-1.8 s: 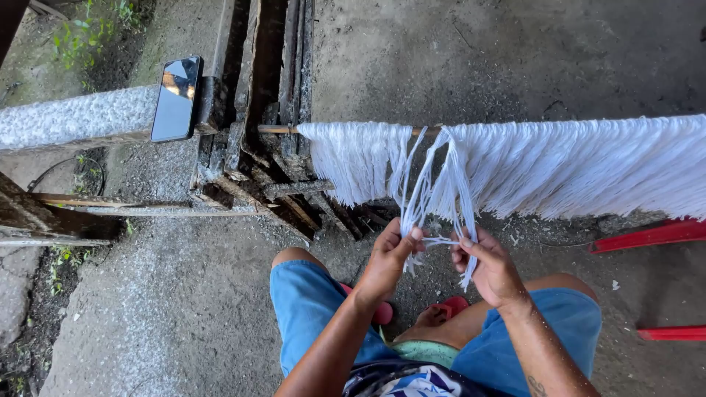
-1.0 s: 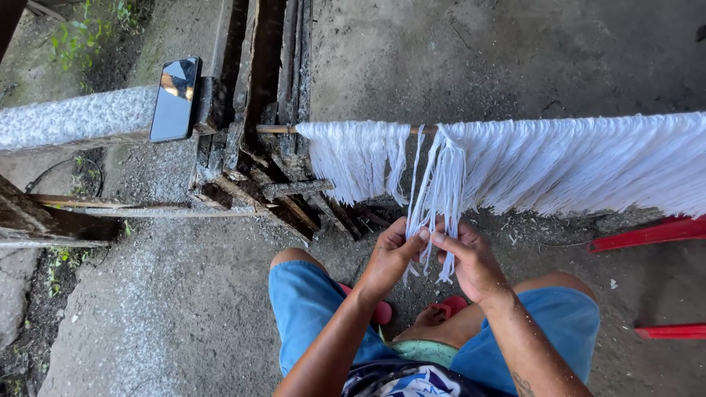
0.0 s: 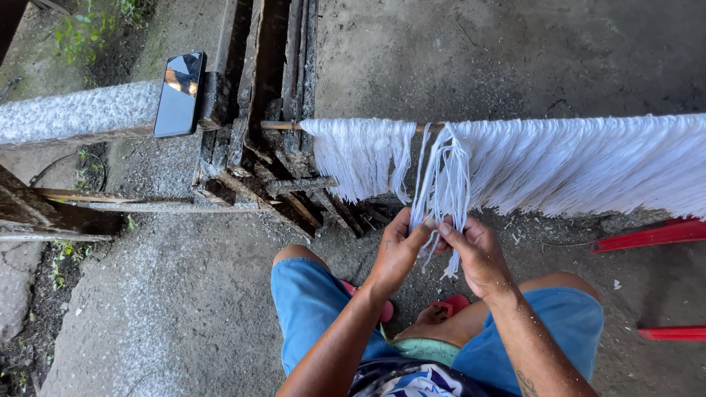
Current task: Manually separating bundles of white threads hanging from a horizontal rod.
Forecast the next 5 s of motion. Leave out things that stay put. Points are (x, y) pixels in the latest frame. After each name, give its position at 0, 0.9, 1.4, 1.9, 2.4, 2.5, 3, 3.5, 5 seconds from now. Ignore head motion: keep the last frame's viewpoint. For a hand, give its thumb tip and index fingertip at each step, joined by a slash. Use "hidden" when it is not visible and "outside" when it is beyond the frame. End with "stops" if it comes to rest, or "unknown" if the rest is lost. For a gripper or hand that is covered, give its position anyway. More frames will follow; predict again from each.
bundle of white threads: (443, 190) (440, 194) (445, 191) (443, 192) (462, 191) (466, 190) (445, 191) (446, 189) (399, 168)
short bunch of white fringe threads: (360, 156) (360, 156) (360, 156) (360, 156) (360, 156) (360, 156) (360, 156) (360, 156) (350, 144)
left hand: (434, 219)/(433, 226) (422, 245)/(426, 251) (424, 244)/(423, 257) (427, 235)/(422, 233) (380, 212)/(388, 214) (380, 213)/(385, 220) (419, 227)/(416, 231) (407, 228)/(407, 233) (393, 140)/(391, 119)
right hand: (438, 224)/(439, 226) (430, 221)/(434, 225) (452, 217)/(456, 224) (424, 216)/(432, 225) (461, 212)/(461, 214) (471, 211)/(478, 212) (422, 219)/(422, 221) (424, 214)/(423, 210) (399, 140)/(402, 131)

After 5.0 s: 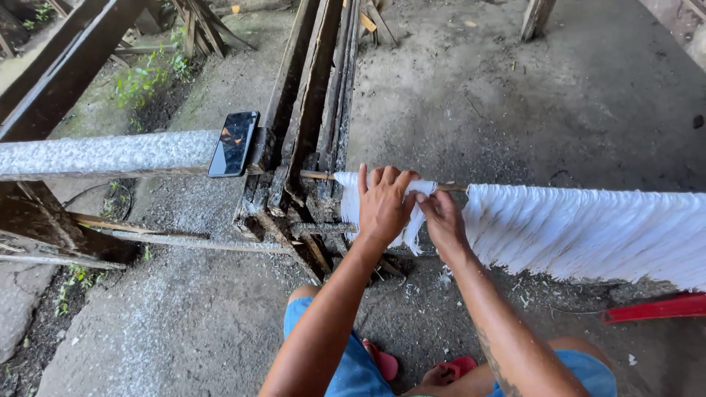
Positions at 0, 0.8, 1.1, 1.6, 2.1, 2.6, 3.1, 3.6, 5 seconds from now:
bundle of white threads: (417, 221) (439, 226) (423, 241) (458, 242) (469, 260) (458, 254) (456, 254) (442, 247) (446, 243)
short bunch of white fringe threads: (373, 196) (368, 202) (369, 203) (378, 210) stops
left hand: (413, 196)/(413, 178) (413, 199)/(408, 183) (417, 202)/(411, 180) (428, 255)/(434, 271) (407, 244)/(383, 232) (472, 279)/(466, 281) (464, 280)/(457, 284) (444, 263)/(444, 263) (429, 269)/(428, 274)
right hand: (419, 196)/(420, 188) (472, 208)/(463, 216) (423, 246)/(424, 263) (439, 282)/(428, 267) (462, 311)/(454, 330) (464, 271)/(458, 264) (461, 267)/(461, 270) (488, 262)/(486, 262) (488, 272)/(488, 277)

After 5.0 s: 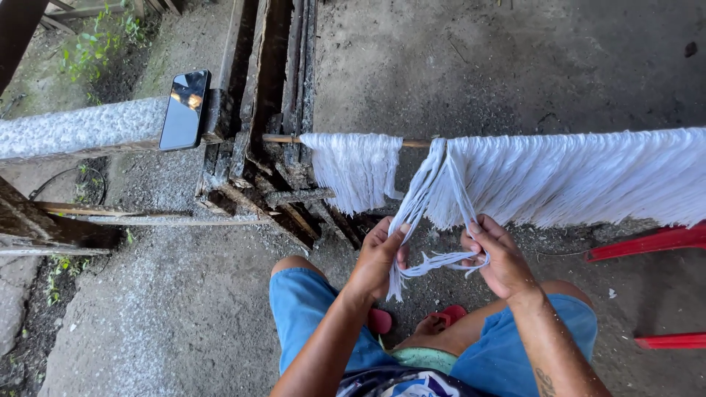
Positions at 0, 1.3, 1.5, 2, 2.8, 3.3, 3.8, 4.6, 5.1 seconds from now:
bundle of white threads: (425, 198) (426, 207) (428, 206) (425, 205) (429, 207) (429, 201) (427, 200) (432, 199) (450, 198)
left hand: (408, 227)/(407, 232) (431, 245)/(426, 246) (427, 239)/(423, 241) (419, 241)/(413, 249) (439, 245)/(430, 243) (438, 240)/(427, 243) (424, 240)/(422, 241) (428, 228)/(427, 236) (413, 232)/(413, 238)
right hand: (470, 224)/(470, 230) (439, 230)/(434, 230) (442, 229)/(441, 232) (461, 221)/(445, 223) (421, 270)/(421, 293) (425, 231)/(423, 232) (462, 220)/(459, 222) (435, 225)/(439, 223) (451, 221)/(447, 219)

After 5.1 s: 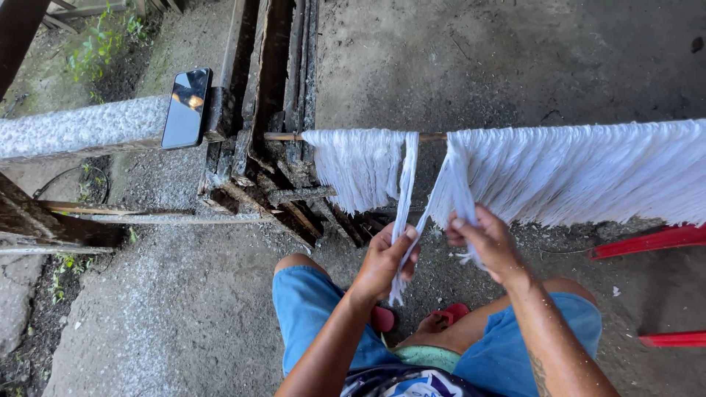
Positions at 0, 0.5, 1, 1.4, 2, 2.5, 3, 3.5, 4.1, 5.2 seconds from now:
bundle of white threads: (452, 196) (466, 194) (444, 195) (461, 190) (460, 189) (437, 195) (442, 197) (447, 186) (442, 194) (432, 200)
left hand: (415, 231)/(416, 237) (397, 218)/(396, 224) (419, 228)/(420, 228) (417, 228)/(423, 235) (426, 238)/(428, 237) (401, 216)/(404, 220) (415, 213)/(415, 215) (405, 217)/(405, 226) (391, 228)/(393, 233) (375, 214)/(377, 219)
right hand: (454, 220)/(449, 218) (471, 214)/(471, 218) (427, 218)/(430, 224) (466, 202)/(473, 216) (464, 215)/(471, 206) (430, 208)/(428, 207) (427, 228)/(431, 225) (449, 200)/(455, 200) (432, 211)/(434, 212) (413, 220)/(417, 219)

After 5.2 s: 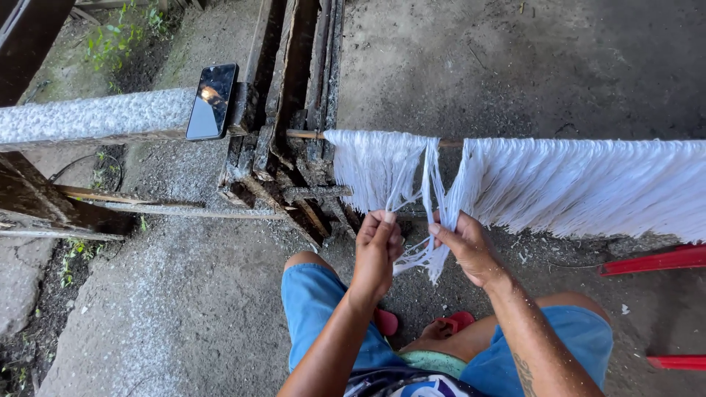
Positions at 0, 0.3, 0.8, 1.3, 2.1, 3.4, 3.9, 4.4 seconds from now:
bundle of white threads: (448, 204) (455, 198) (445, 193) (453, 185) (439, 204) stops
left hand: (391, 216)/(392, 221) (402, 225)/(406, 221) (436, 201)/(434, 205) (393, 184)/(391, 191) (430, 243)/(427, 251) (438, 261)/(433, 260) (437, 218)/(437, 225) (438, 219)/(439, 225)
right hand: (428, 223)/(431, 223) (449, 223)/(452, 216) (436, 202)/(440, 203) (460, 185)/(460, 191) (428, 232)/(427, 230) (429, 230)/(430, 229) (435, 229)/(440, 230) (428, 225)/(430, 227)

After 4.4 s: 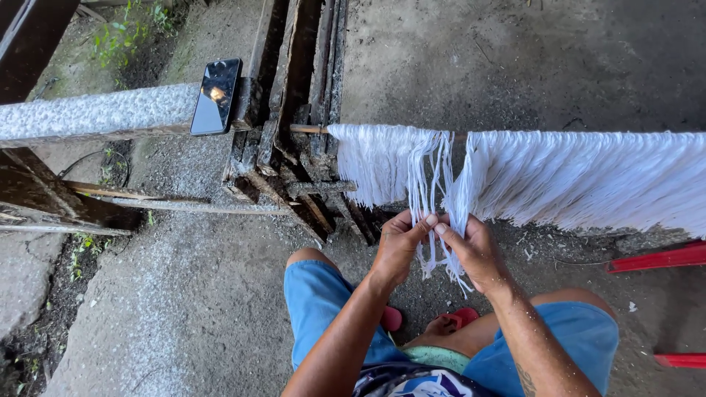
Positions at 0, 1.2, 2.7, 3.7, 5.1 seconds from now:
left hand: (442, 214)/(443, 220) (446, 220)/(445, 223) (423, 247)/(417, 247) (407, 242)/(403, 243) (418, 245)/(419, 248)
right hand: (432, 220)/(434, 222) (441, 227)/(445, 227) (429, 232)/(424, 228) (432, 228)/(434, 232) (421, 229)/(424, 231)

